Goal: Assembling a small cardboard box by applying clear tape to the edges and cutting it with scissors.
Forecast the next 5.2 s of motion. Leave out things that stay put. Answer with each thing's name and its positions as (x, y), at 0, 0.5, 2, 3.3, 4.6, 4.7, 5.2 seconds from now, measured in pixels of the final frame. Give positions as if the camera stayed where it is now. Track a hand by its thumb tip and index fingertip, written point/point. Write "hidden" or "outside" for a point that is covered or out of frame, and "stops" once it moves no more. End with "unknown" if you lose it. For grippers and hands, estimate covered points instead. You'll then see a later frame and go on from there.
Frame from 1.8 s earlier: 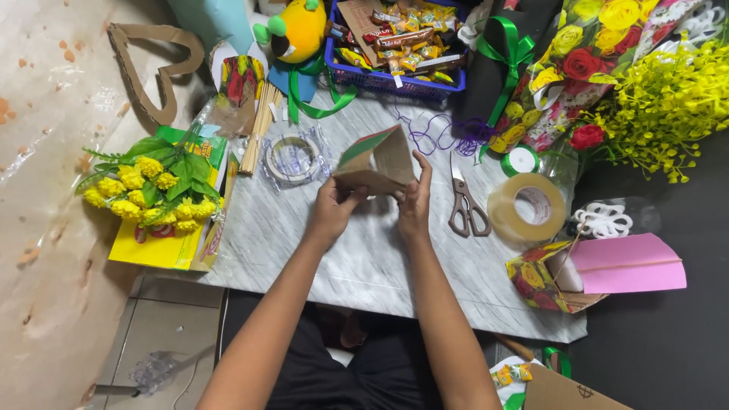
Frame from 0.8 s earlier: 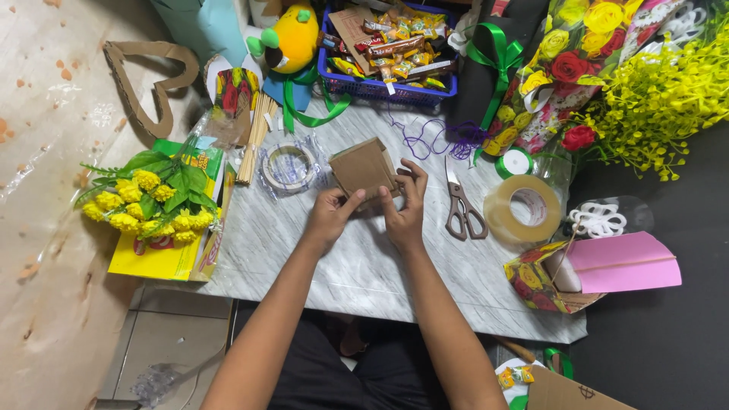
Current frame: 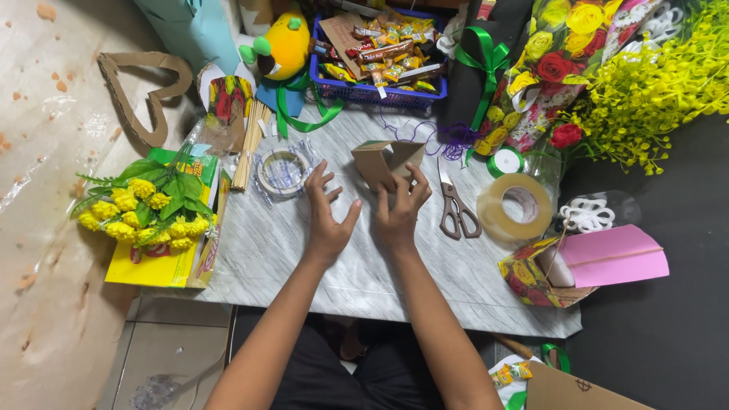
small folded cardboard box: (387, 163) (361, 147) stops
large clear tape roll: (515, 208) (515, 208) (389, 220) (382, 204) (375, 200) (376, 200) (388, 201)
left hand: (358, 202)/(324, 164) (366, 205)/(357, 165) (339, 195)/(351, 187) (374, 215)/(355, 167) (342, 197)/(355, 187) (343, 197)/(356, 187) (349, 198)/(363, 175)
right hand: (380, 185)/(387, 180) (403, 192)/(421, 164) (412, 228)/(406, 210) (375, 218)/(390, 180) (377, 212)/(405, 175) (378, 212)/(410, 178) (397, 201)/(423, 181)

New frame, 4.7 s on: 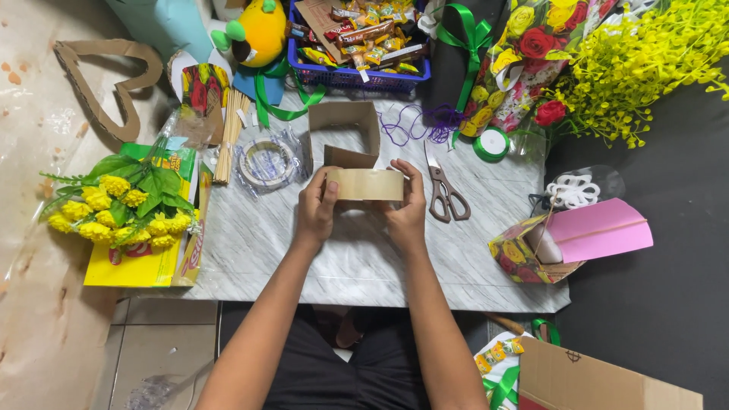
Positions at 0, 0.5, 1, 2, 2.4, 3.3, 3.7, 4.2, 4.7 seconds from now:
left hand: (331, 184)/(344, 174) (337, 185)/(350, 161) (333, 184)/(347, 155) (338, 188)/(329, 148) (340, 190)/(341, 154) (343, 195)/(337, 164) (340, 188)/(330, 155) (330, 193)/(332, 150) (334, 185)/(337, 155)
right hand: (367, 198)/(398, 162) (386, 186)/(412, 164) (391, 190)/(410, 158) (363, 204)/(397, 172) (367, 199)/(378, 175) (374, 196)/(387, 178) (376, 195)/(397, 179) (366, 196)/(395, 168) (357, 173)/(370, 174)

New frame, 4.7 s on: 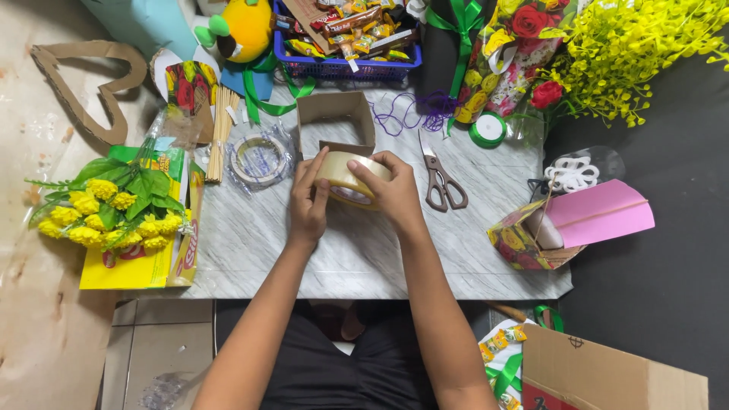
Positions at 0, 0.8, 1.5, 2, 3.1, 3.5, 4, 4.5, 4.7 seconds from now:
large clear tape roll: (353, 179) (350, 179) (343, 175) (342, 173) (341, 176) (341, 175) (341, 177) (328, 177) (335, 184)
left hand: (323, 179)/(326, 149) (314, 176)/(320, 148) (328, 178)/(315, 150) (322, 176)/(312, 156) (325, 155)/(342, 153) (323, 156)/(338, 151) (362, 170)/(354, 156) (319, 147)/(317, 158) (327, 156)/(325, 169)
right hand: (346, 166)/(360, 166) (375, 170)/(361, 169) (360, 162)/(353, 158) (376, 175)/(357, 168) (374, 178)/(356, 164) (373, 178)/(354, 164) (368, 180)/(354, 170) (351, 185)/(337, 169) (364, 189)/(341, 180)

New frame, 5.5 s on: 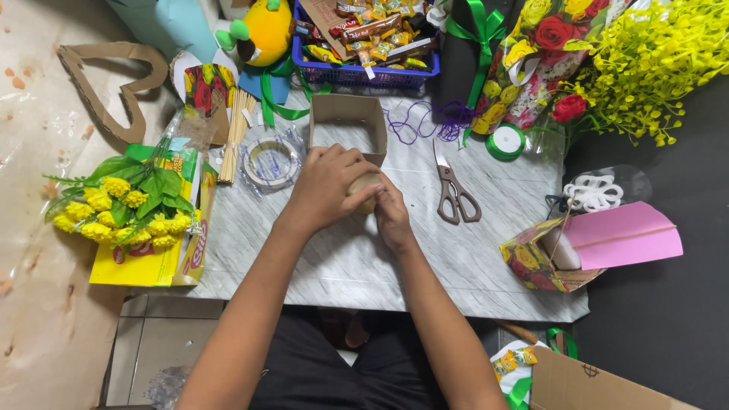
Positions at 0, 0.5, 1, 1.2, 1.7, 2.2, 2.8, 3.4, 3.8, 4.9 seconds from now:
large clear tape roll: (354, 190) (346, 185) (357, 188) (353, 187) (351, 190) (345, 186) (344, 189) (341, 185) (338, 186) (354, 179)
left hand: (378, 184)/(375, 172) (340, 165)/(347, 160) (383, 179)/(378, 169) (368, 175)/(366, 165) (366, 182)/(363, 171) (353, 174)/(352, 164) (305, 174)/(324, 169) (340, 196)/(317, 163) (326, 190)/(312, 171) (337, 189)/(322, 156)
right hand: (379, 181)/(356, 170) (375, 185)/(360, 172) (383, 185)/(368, 176) (377, 186)/(362, 171) (375, 186)/(361, 177) (373, 181)/(359, 174) (380, 186)/(369, 169) (377, 170)/(364, 169) (380, 174)/(366, 169) (397, 173)/(386, 168)

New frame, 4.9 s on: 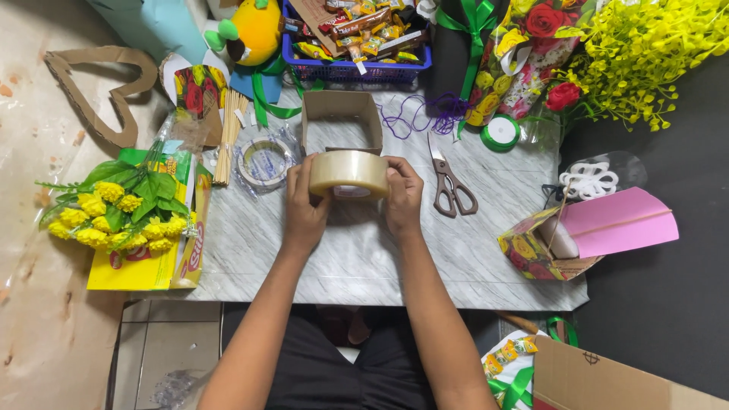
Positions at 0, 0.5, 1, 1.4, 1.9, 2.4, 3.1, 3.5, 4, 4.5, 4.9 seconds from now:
right hand: (391, 168)/(381, 163) (385, 169)/(377, 161) (383, 172)/(376, 161) (381, 174)/(369, 163) (378, 180)/(373, 162) (381, 177)/(374, 161) (377, 165)/(370, 161) (374, 163)/(387, 139) (389, 169)/(394, 149) (373, 187)/(380, 149) (364, 192)/(373, 163)

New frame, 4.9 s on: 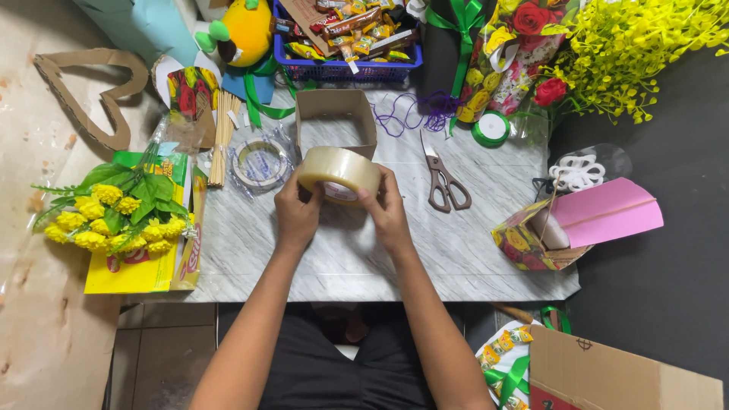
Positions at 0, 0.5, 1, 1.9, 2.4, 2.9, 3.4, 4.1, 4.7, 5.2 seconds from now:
right hand: (360, 189)/(368, 161) (346, 197)/(361, 149) (344, 187)/(360, 159) (372, 162)/(359, 158) (373, 161)/(359, 158) (372, 161)/(359, 162) (373, 159)/(363, 163) (368, 165)/(358, 163) stops

